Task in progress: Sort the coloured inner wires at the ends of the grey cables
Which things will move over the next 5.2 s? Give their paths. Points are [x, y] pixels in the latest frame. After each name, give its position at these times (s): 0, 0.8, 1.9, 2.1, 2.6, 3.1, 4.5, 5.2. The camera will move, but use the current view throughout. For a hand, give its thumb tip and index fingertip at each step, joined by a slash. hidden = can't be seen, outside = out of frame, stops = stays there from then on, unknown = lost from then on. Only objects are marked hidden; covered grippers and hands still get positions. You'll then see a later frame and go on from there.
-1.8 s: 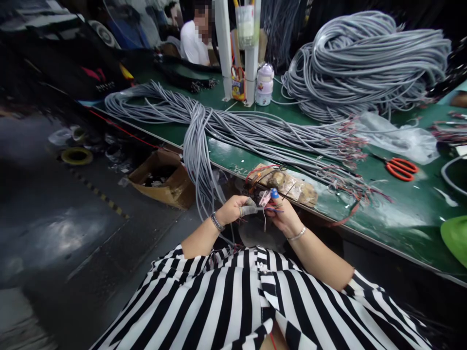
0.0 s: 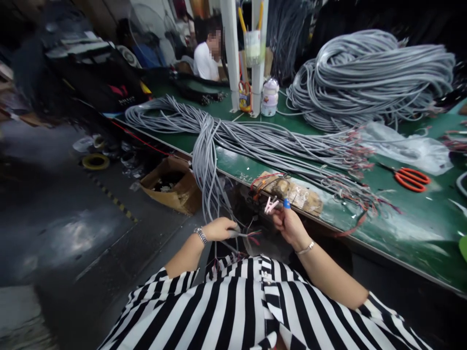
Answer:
small bunch of grey cables with coloured inner wires: hidden [264, 158] [236, 240] [244, 236] [247, 237] [245, 238] [231, 214] [218, 232]
left hand: [238, 237]/[238, 237] [269, 162]/[266, 161] [240, 242]/[237, 241] [247, 239]/[245, 235] [249, 238]/[248, 236] [248, 242]/[245, 240] [238, 215]/[237, 213] [223, 240]/[223, 236]
right hand: [285, 199]/[273, 209] [284, 211]/[274, 223] [262, 222]/[258, 227] [265, 221]/[261, 225] [263, 233]/[262, 232] [257, 235]/[256, 232] [244, 234]/[245, 235] [250, 221]/[244, 230]

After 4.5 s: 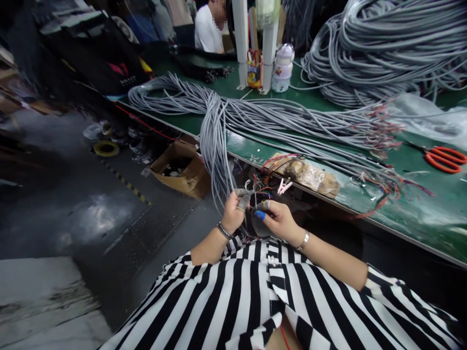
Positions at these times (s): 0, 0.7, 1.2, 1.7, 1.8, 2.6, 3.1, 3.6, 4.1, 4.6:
small bunch of grey cables with coloured inner wires: [243, 195] [230, 213] [234, 208] [231, 205] [232, 206] [228, 198] [233, 204] [238, 208] [243, 210] [239, 207]
left hand: [250, 196]/[248, 195] [235, 220]/[235, 216] [237, 214]/[237, 210] [233, 210]/[232, 206] [235, 211]/[234, 207] [232, 197]/[231, 198] [238, 206]/[238, 205] [240, 217]/[245, 205] [243, 210]/[244, 212] [231, 206]/[233, 200]
right hand: [256, 215]/[257, 216] [263, 202]/[256, 211] [248, 221]/[255, 226] [254, 211]/[249, 200] [249, 216]/[243, 200] [256, 220]/[252, 218] [243, 216]/[244, 193] [250, 207]/[254, 209] [258, 209]/[262, 212] [261, 208]/[263, 210]

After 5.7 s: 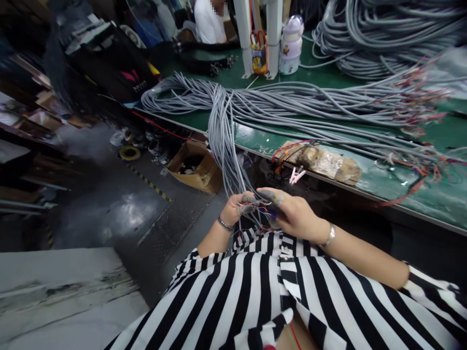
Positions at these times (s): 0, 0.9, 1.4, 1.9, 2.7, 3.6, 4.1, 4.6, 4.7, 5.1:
small bunch of grey cables with coloured inner wires: [247, 204] [260, 203] [279, 187] [279, 188] [278, 197] [270, 214] [264, 203] [278, 189] stops
left hand: [253, 209]/[255, 205] [264, 208]/[269, 204] [283, 188]/[286, 183] [283, 189]/[285, 184] [281, 200]/[285, 196] [273, 217]/[277, 213] [268, 205]/[271, 202] [281, 191]/[283, 188] stops
right hand: [276, 214]/[259, 198] [306, 188]/[304, 197] [301, 168]/[293, 184] [307, 163]/[298, 181] unknown

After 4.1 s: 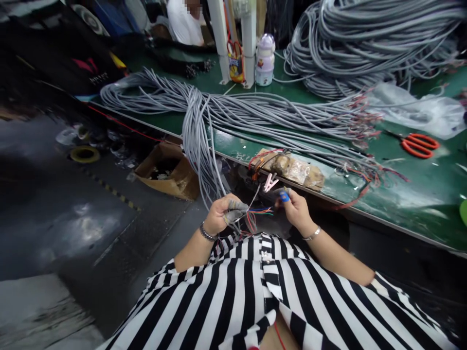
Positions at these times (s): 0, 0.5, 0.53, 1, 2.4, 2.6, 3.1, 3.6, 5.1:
small bunch of grey cables with coloured inner wires: [240, 211] [253, 196] [254, 196] [256, 197] [247, 221] [243, 217] [253, 198] [255, 200] [246, 210]
left hand: [243, 214]/[246, 209] [257, 198]/[258, 195] [256, 198]/[258, 194] [259, 200]/[261, 196] [251, 222]/[253, 219] [246, 219]/[249, 213] [255, 202]/[257, 194] [258, 203]/[260, 198] [246, 211]/[248, 210]
right hand: [280, 193]/[274, 197] [278, 177]/[274, 191] [278, 177]/[274, 191] [277, 171]/[269, 185] [265, 212]/[264, 209] [281, 195]/[282, 193] [276, 173]/[269, 188] [278, 172]/[270, 187] [271, 207]/[267, 209]

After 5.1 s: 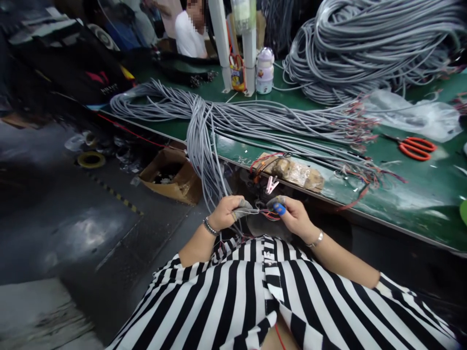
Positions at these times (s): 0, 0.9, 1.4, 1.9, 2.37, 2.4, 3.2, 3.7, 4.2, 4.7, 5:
small bunch of grey cables with coloured inner wires: [249, 211] [240, 216] [255, 201] [256, 201] [256, 204] [256, 204] [249, 219] [250, 218] [247, 209] [255, 198] [257, 198]
left hand: [248, 212]/[250, 212] [244, 220]/[246, 222] [258, 202]/[258, 200] [260, 200]/[260, 200] [261, 205]/[258, 206] [260, 206]/[258, 207] [253, 221]/[252, 219] [254, 220]/[254, 217] [249, 213]/[250, 210] [260, 200]/[260, 198] [263, 200]/[262, 199]
right hand: [273, 208]/[269, 211] [283, 204]/[277, 204] [277, 181]/[270, 194] [277, 175]/[272, 187] [276, 177]/[272, 187] [276, 176]/[272, 187] [272, 224]/[273, 228] [271, 205]/[270, 218] [284, 183]/[278, 195] [279, 176]/[270, 189] [277, 174]/[272, 187]

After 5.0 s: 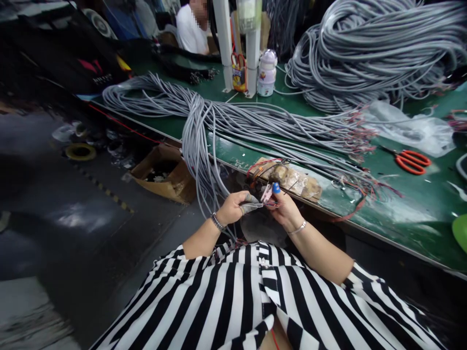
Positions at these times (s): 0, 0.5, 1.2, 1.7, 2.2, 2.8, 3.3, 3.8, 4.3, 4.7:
small bunch of grey cables with coloured inner wires: [252, 205] [244, 217] [221, 222] hidden hidden hidden hidden hidden hidden hidden
small bunch of grey cables with coloured inner wires: hidden hidden hidden hidden hidden hidden [322, 147] [374, 141] [235, 223] [231, 225]
left hand: [259, 208]/[258, 206] [249, 223]/[249, 220] [224, 218]/[227, 214] [242, 223]/[246, 215] [187, 212]/[188, 208] [293, 155]/[295, 152] [321, 150]/[325, 151] [392, 151]/[386, 146] [242, 222]/[244, 226] [241, 224]/[239, 227]
right hand: [274, 182]/[269, 194] [281, 190]/[268, 200] [283, 217]/[282, 216] [290, 230]/[288, 231] [295, 234]/[289, 230] [328, 194]/[319, 192] [331, 196]/[320, 195] [332, 197]/[323, 194] [327, 197]/[323, 190] [267, 230]/[264, 217]

